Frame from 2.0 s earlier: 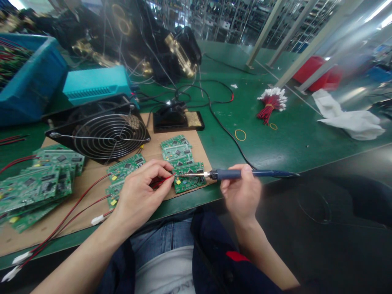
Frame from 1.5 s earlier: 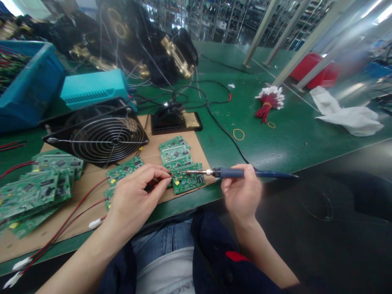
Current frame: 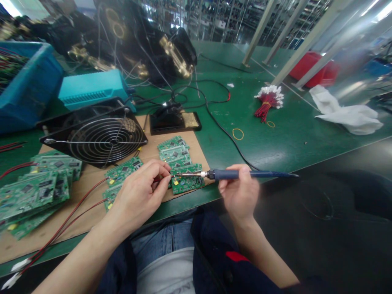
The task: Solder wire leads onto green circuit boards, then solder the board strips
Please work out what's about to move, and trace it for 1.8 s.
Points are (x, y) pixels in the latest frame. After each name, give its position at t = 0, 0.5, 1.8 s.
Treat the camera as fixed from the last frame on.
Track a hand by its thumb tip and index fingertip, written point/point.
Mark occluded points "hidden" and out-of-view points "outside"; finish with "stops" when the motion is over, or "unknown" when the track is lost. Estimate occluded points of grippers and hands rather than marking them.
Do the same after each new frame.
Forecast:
blue soldering iron: (228, 175) (227, 176) (244, 161)
red and black wire lead: (153, 185) (153, 185) (113, 210)
left hand: (167, 174)/(167, 181) (167, 173)/(167, 180) (180, 189)/(184, 166)
right hand: (244, 163)/(228, 171) (244, 163)/(227, 171) (264, 151)/(245, 159)

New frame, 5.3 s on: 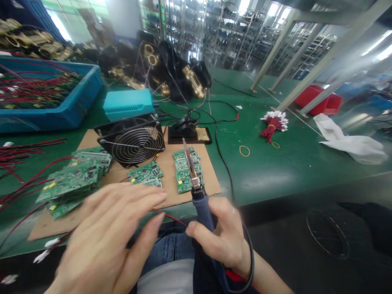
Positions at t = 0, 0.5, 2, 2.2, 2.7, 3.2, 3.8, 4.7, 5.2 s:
blue soldering iron: (203, 212) (204, 219) (233, 174) (231, 177) (226, 177) (223, 176) (224, 176) (229, 175) (228, 175)
red and black wire lead: (173, 218) (182, 243) (157, 179) (158, 179) (159, 180) (159, 181) (159, 180) (163, 183) (161, 183)
left hand: (156, 227)/(162, 202) (181, 259)/(185, 251) (173, 177)/(171, 184) (172, 178)/(170, 186) (172, 178)/(170, 185) (173, 178)/(171, 185) (172, 178)/(171, 185) (175, 179)/(173, 181) (173, 175)/(170, 180)
right hand: (195, 219)/(187, 225) (197, 224)/(191, 232) (243, 170)/(233, 172) (244, 169)/(231, 174) (236, 166)/(224, 176) (233, 167)/(222, 175) (234, 166)/(222, 175) (240, 165)/(228, 173) (239, 165)/(227, 173)

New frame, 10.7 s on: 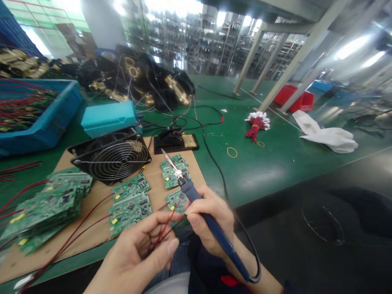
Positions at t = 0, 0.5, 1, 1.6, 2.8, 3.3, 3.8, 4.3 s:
blue soldering iron: (195, 198) (214, 176) (211, 168) (207, 169) (206, 170) (206, 170) (209, 170) (211, 170)
red and black wire lead: (165, 227) (145, 184) (147, 180) (148, 180) (150, 184) (150, 184) (148, 182) (145, 180)
left hand: (177, 236)/(182, 226) (159, 177)/(159, 182) (161, 174)/(159, 180) (162, 174)/(160, 180) (163, 177)/(162, 183) (163, 178)/(161, 183) (163, 177)/(162, 180) (163, 174)/(161, 178)
right hand: (188, 213)/(186, 216) (210, 174)/(213, 168) (217, 158)/(210, 166) (213, 160)/(205, 169) (211, 160)/(205, 171) (212, 160)/(206, 171) (215, 160)/(208, 169) (217, 160)/(210, 169)

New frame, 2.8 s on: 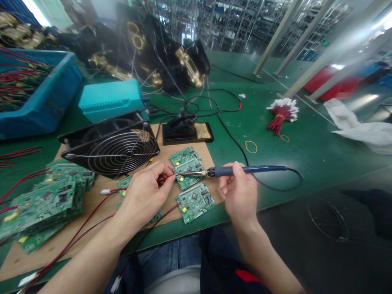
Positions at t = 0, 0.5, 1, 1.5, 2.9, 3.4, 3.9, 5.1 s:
blue soldering iron: (227, 171) (227, 171) (231, 171) (232, 171) (228, 172) (237, 171) (246, 180) (233, 172)
right hand: (235, 159)/(224, 170) (235, 159)/(225, 170) (239, 159)/(228, 169) (243, 160)/(231, 169) (236, 161)/(227, 172) (248, 161)/(234, 170) (241, 188)/(244, 179) (247, 165)/(228, 167)

